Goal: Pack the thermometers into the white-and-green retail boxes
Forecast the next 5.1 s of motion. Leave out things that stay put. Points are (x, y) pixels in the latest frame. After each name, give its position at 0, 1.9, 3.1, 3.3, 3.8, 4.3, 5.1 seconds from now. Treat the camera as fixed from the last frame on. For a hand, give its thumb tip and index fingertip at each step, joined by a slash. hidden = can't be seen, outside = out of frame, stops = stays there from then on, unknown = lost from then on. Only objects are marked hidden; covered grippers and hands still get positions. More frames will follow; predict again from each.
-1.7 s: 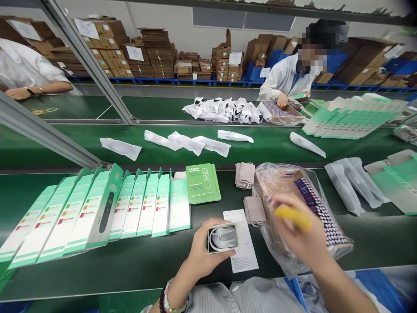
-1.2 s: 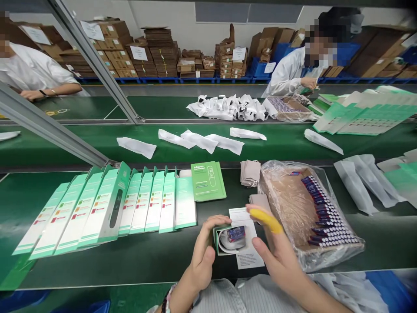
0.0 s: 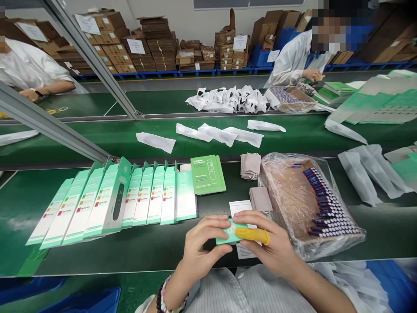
white-and-green retail box: (232, 232) (330, 102) (381, 116) stops
green instruction booklet: (207, 174) (207, 174) (199, 186) (201, 206) (206, 212) (202, 219) (211, 217)
white printed card: (243, 217) (243, 217) (243, 217) (244, 230) (237, 217) (241, 218) hidden
right hand: (244, 240)/(237, 232) (316, 123)/(310, 123) (258, 206)/(253, 196) (246, 247)/(240, 228) (253, 240)/(245, 234) (262, 238)/(256, 233) (255, 219)/(249, 204)

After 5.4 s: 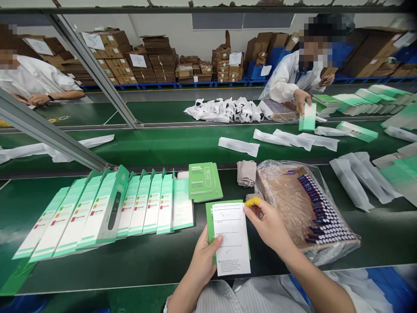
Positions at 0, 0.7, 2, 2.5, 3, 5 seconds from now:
green instruction booklet: (211, 226) (178, 229) (208, 229) (210, 234) (196, 230) (162, 234)
white printed card: hidden (199, 237) (225, 240) (228, 246) (216, 237) (178, 221)
white printed card: (231, 237) (235, 229) (243, 257) stops
grey fabric pouch: (256, 205) (256, 205) (256, 205) (256, 205) (255, 209) (182, 230)
left hand: (224, 233)/(221, 218) (192, 234)/(185, 219) (216, 229)/(219, 221) (223, 233)/(228, 236) (210, 226)/(213, 227) (184, 228)/(183, 230)
right hand: (245, 207)/(244, 210) (244, 203)/(247, 210) (237, 212)/(236, 211) (240, 216)/(235, 207) (256, 209)/(257, 198) (178, 170)/(169, 159)

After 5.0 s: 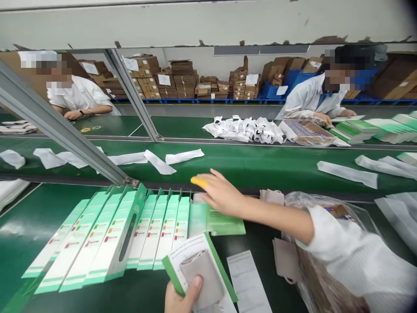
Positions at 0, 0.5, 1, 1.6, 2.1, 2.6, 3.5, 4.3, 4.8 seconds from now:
white-and-green retail box: (55, 238) (55, 238) (55, 238) (55, 238) (55, 238) (55, 238) (55, 238) (68, 236) outside
green instruction booklet: (175, 271) hidden hidden outside outside outside (253, 276) (270, 297) (295, 292)
white printed card: (192, 254) hidden hidden outside outside outside hidden hidden hidden
grey fabric pouch: (202, 278) hidden hidden outside outside hidden hidden hidden hidden
thermometer in white sleeve: (184, 156) (195, 155) (244, 194) outside hidden outside (271, 291) outside outside
right hand: (200, 197)/(192, 184) (178, 158)/(178, 155) (226, 157)/(233, 158) (311, 300)/(291, 270) outside outside (250, 302)/(246, 256) (280, 280)/(264, 254) (305, 274)/(285, 258)

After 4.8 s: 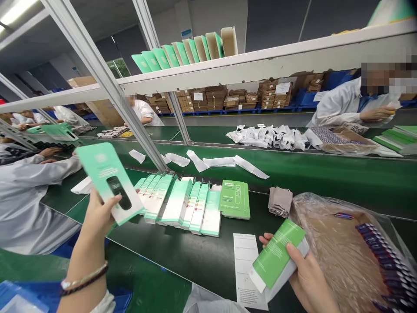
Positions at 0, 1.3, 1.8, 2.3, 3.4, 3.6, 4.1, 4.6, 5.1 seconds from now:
white-and-green retail box: (109, 183) (242, 254) (246, 252) (245, 258) (268, 246) (275, 244) (280, 240) (284, 241) (286, 245)
green instruction booklet: (278, 253) (259, 239) hidden hidden hidden hidden hidden hidden hidden
thermometer in white sleeve: (290, 265) (274, 234) (245, 253) (246, 257) hidden hidden hidden hidden hidden
purple battery pair: hidden hidden hidden (344, 214) (269, 243) (275, 250) (279, 248) (281, 249) hidden
left hand: (124, 190)/(118, 178) (256, 270)/(243, 233) (258, 265)/(248, 238) (255, 268)/(246, 243) (285, 263)/(269, 236) (284, 277)/(271, 236) (270, 248)/(273, 232) (269, 257)/(267, 241) (281, 282)/(276, 257)
right hand: (286, 238)/(276, 233) (257, 249)/(262, 218) (251, 264)/(245, 243) (335, 225)/(329, 225) (293, 260)/(279, 251) (300, 262)/(297, 245) (279, 249)/(275, 227) (295, 245)/(281, 233) (295, 243)/(281, 240)

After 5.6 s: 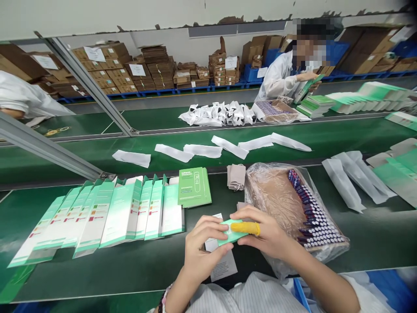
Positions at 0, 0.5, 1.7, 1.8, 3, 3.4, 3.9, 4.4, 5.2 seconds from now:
white-and-green retail box: (232, 231) (227, 234) (197, 136) (197, 135) (241, 128) stops
green instruction booklet: (194, 186) (194, 186) (186, 185) (180, 185) (182, 237) (204, 244) (212, 231) (203, 222) (217, 207)
white printed card: (222, 261) (222, 261) (222, 261) (222, 261) (224, 255) (226, 264) (228, 254) (217, 235) (227, 227)
grey fabric pouch: (246, 211) (246, 211) (246, 211) (246, 211) (246, 211) (246, 211) (246, 211) (244, 216) (233, 213)
left hand: (232, 244)/(227, 240) (229, 247)/(231, 244) (178, 191)/(171, 181) (173, 190)/(173, 184) (171, 244)/(169, 227) (195, 246)/(198, 230) (225, 242)/(225, 229) (214, 228)/(215, 222) (226, 211)/(230, 201)
right hand: (239, 241)/(229, 226) (243, 249)/(230, 236) (202, 133)/(204, 135) (202, 134)/(204, 133) (239, 268)/(225, 262) (246, 258)/(236, 246) (244, 253)/(236, 229) (243, 215)/(244, 207) (231, 205)/(226, 195)

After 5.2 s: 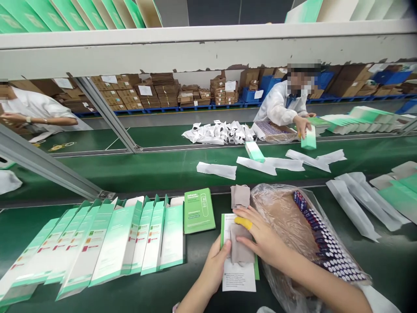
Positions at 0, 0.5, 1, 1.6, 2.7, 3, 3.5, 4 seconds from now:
green instruction booklet: (223, 235) (236, 226) (233, 228) (243, 272) (219, 228) (220, 228) (223, 237) (233, 249)
white printed card: (237, 265) (224, 247) (218, 234) (264, 284) (224, 235) (225, 242) hidden hidden
grey fabric pouch: (241, 243) (225, 228) (220, 230) (257, 290) (232, 249) (227, 242) hidden hidden
thermometer in white sleeve: (217, 170) (219, 166) (225, 157) (253, 249) (235, 241) (236, 249) (230, 247) (242, 258)
left hand: (234, 241)/(236, 229) (223, 228)/(220, 218) (216, 232)/(213, 221) (258, 310)/(262, 273) (229, 234)/(228, 217) (226, 229)/(229, 220) (239, 249)/(222, 218) (214, 260)/(205, 227)
right hand: (238, 234)/(233, 221) (208, 171)/(209, 165) (229, 136)/(228, 140) (244, 198)/(256, 209) (237, 222)/(239, 207) (239, 224)/(238, 210) (236, 229)/(233, 224) (238, 241)/(240, 229)

